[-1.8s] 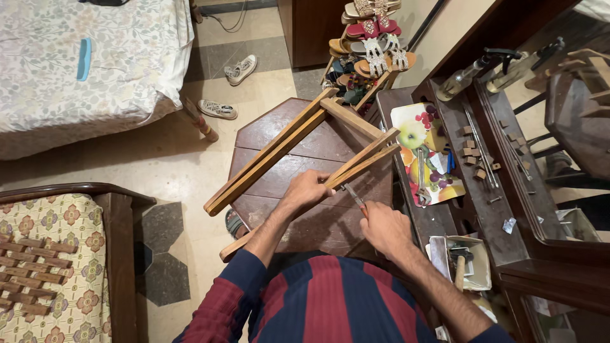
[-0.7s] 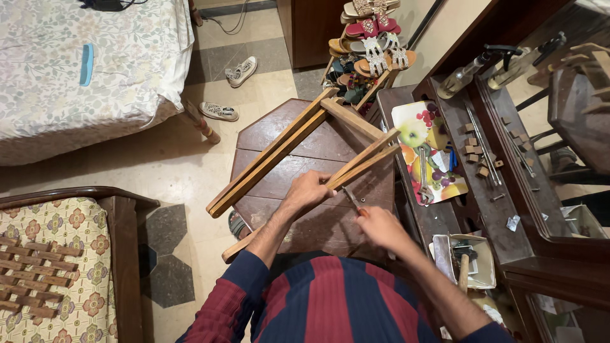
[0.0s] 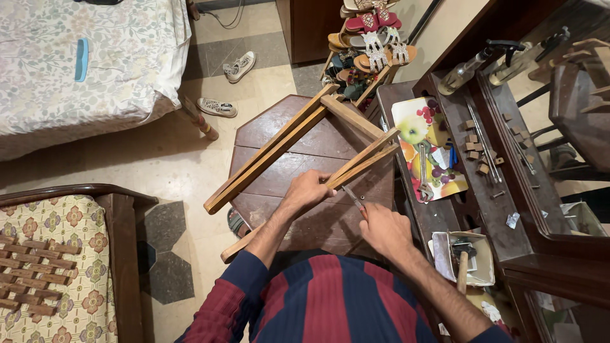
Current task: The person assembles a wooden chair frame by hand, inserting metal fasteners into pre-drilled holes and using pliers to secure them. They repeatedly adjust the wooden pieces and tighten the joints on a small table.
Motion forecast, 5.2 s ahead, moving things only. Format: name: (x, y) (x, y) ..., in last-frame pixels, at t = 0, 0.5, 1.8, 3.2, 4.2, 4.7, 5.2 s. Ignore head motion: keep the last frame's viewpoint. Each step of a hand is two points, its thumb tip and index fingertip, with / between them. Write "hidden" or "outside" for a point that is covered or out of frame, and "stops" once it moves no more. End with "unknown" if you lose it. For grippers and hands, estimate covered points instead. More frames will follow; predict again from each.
right hand: (365, 219)/(369, 212) (362, 220)/(370, 213) (361, 215)/(362, 213) (362, 217)/(343, 218) (364, 213)/(344, 213) (360, 208)/(371, 207) (356, 217)/(342, 217)

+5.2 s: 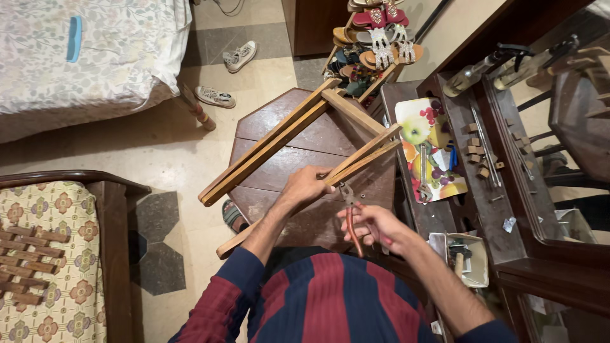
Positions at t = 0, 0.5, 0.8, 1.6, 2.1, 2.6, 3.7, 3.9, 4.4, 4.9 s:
right hand: (359, 217)/(344, 216) (364, 214)/(374, 211) (357, 216)/(353, 222) (359, 215)/(361, 222) (361, 217)/(362, 211) (365, 216)/(349, 217) (363, 216)/(351, 220) (366, 218)/(372, 214) (363, 218)/(349, 217) (362, 219)/(369, 216)

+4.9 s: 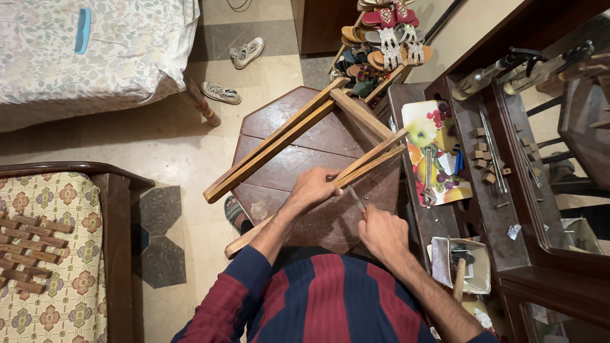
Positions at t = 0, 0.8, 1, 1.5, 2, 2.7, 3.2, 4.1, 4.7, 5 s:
right hand: (365, 220)/(372, 218) (364, 220)/(374, 218) (360, 217)/(352, 224) (367, 220)/(369, 214) (367, 217)/(375, 215) (367, 215)/(375, 215) (365, 222)/(365, 216) (364, 219)/(371, 214) (366, 218)/(359, 222) (366, 215)/(374, 211)

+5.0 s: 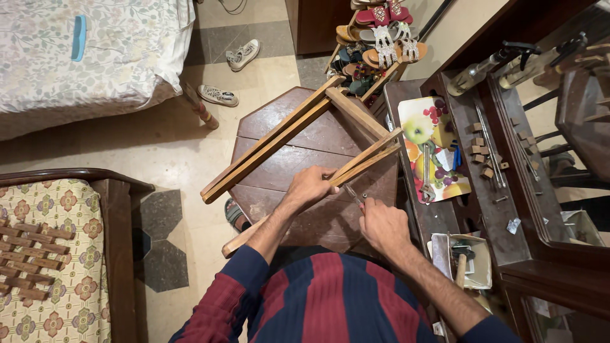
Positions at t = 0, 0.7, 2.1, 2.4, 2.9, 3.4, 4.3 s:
right hand: (364, 214)/(372, 210) (360, 217)/(363, 219) (363, 216)/(369, 211) (365, 215)/(347, 217) (356, 218)/(364, 215) (360, 216)/(366, 212) (363, 215)/(350, 218)

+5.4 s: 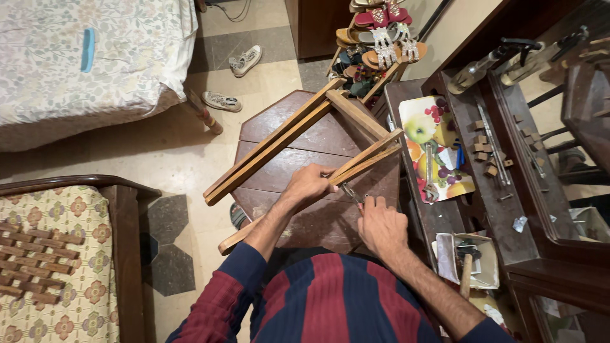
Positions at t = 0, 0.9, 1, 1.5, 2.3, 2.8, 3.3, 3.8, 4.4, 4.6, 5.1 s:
wooden chair frame: (352, 167) (347, 175) (347, 175) (344, 183) (341, 191) (340, 194) (339, 202) stops
red-handled pliers: (356, 199) (352, 211) (350, 212) (351, 217) (345, 214) (353, 214) stops
left hand: (334, 191)/(339, 173) (330, 197)/(333, 177) (329, 199)/(333, 177) (321, 211)/(317, 184) (322, 211)/(316, 187) (310, 200)/(308, 189) (320, 207)/(317, 191) stops
right hand: (361, 214)/(371, 208) (359, 220)/(346, 221) (359, 221)/(345, 221) (354, 228)/(357, 218) (357, 204)/(360, 195) (358, 191)/(361, 186) (328, 182)/(323, 177) (331, 186)/(325, 182) (334, 160)/(344, 178) (328, 167)/(336, 181) (332, 167)/(338, 184)

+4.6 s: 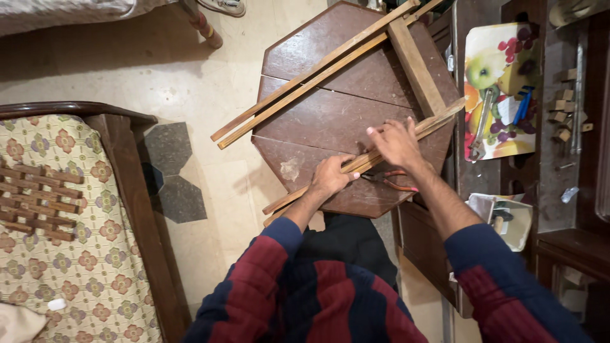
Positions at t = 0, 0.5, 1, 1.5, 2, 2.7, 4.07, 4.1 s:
wooden chair frame: (367, 160) (366, 160) (365, 161) (388, 143) (362, 144) stops
short metal bolt: (568, 167) (568, 167) (568, 167) (568, 167) (568, 167) hidden (392, 143) (390, 144)
left hand: (358, 175)/(355, 155) (358, 176)/(354, 156) (358, 174)/(354, 155) (407, 158)/(396, 124) (532, 175)/(551, 155) (525, 163)/(527, 148) (348, 112)/(376, 99) (347, 110)/(380, 97)
right hand: (371, 130)/(375, 145) (375, 129)/(376, 148) (370, 137)/(374, 143) (460, 136)/(449, 141) (584, 157)/(581, 156) (566, 162)/(562, 161) (409, 149)/(412, 141) (405, 150)/(409, 143)

